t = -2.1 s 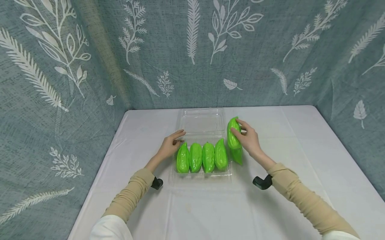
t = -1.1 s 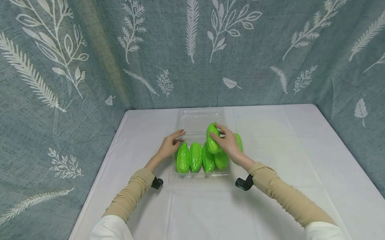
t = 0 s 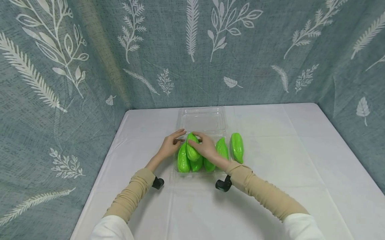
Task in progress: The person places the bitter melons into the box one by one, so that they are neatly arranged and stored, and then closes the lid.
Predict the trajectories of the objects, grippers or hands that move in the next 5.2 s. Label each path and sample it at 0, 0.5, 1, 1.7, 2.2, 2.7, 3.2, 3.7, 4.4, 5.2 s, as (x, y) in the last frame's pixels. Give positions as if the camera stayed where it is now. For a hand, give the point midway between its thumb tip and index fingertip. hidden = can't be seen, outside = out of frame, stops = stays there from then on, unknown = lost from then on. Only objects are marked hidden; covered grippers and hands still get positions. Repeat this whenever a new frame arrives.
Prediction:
right hand: (183, 135) (181, 138) (182, 139) (184, 137) (186, 137) (193, 133) (204, 127) (217, 122) (231, 129) (226, 138)

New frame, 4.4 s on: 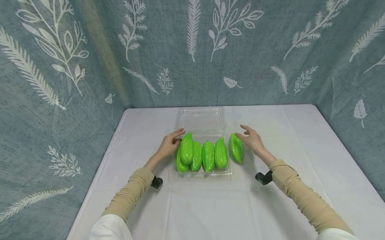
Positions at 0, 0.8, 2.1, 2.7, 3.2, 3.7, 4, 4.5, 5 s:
green bitter melon: (236, 148) (238, 147) (239, 148) (241, 145) (248, 136) (252, 129) (254, 128) (246, 128) (237, 131)
right hand: (230, 129) (225, 138) (226, 138) (230, 135) (236, 125) (241, 119) (243, 117) (236, 118) (227, 121)

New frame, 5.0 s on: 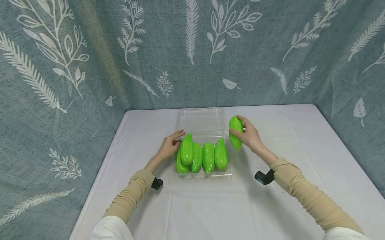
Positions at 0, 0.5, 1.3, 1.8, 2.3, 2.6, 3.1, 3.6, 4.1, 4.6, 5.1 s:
green bitter melon: (236, 133) (226, 138) (213, 147) (213, 149) stops
left hand: (176, 136) (175, 136) (175, 137) (176, 137) (176, 137) (176, 137) (176, 136) (175, 134) (167, 127) (171, 127) (168, 131)
right hand: (226, 122) (216, 127) (203, 136) (203, 139) (203, 141) (203, 141) (203, 142) (206, 138) (224, 123) (220, 127) (224, 123)

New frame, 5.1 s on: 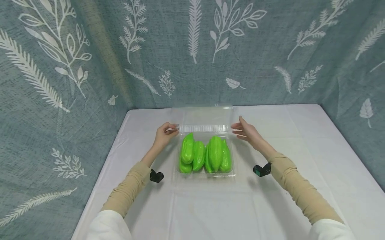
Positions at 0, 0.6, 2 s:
clear plastic box with hinged lid: (205, 143) (207, 152) (215, 137)
left hand: (170, 130) (177, 136) (182, 154)
right hand: (227, 122) (223, 138) (232, 155)

